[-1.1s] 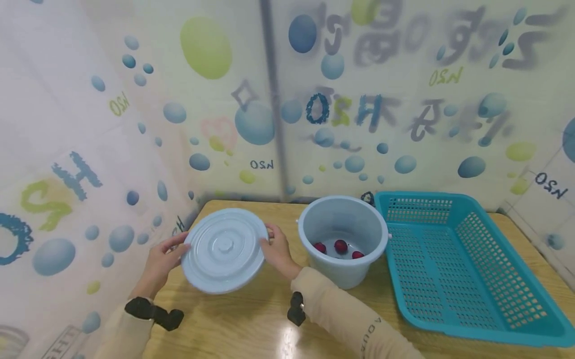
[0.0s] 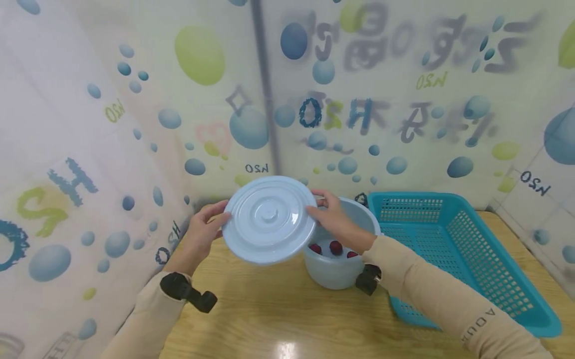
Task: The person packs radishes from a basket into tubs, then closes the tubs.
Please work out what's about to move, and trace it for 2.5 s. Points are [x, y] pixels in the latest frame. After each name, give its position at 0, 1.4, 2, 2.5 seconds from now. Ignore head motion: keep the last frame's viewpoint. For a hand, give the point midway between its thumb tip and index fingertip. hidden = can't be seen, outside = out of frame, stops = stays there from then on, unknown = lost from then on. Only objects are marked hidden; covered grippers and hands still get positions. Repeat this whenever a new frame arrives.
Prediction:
light blue round lid: [270, 218] [337, 222] [337, 227] hidden
left hand: [225, 207] [294, 211] [295, 215] unknown
right hand: [304, 198] [368, 208] [368, 214] unknown

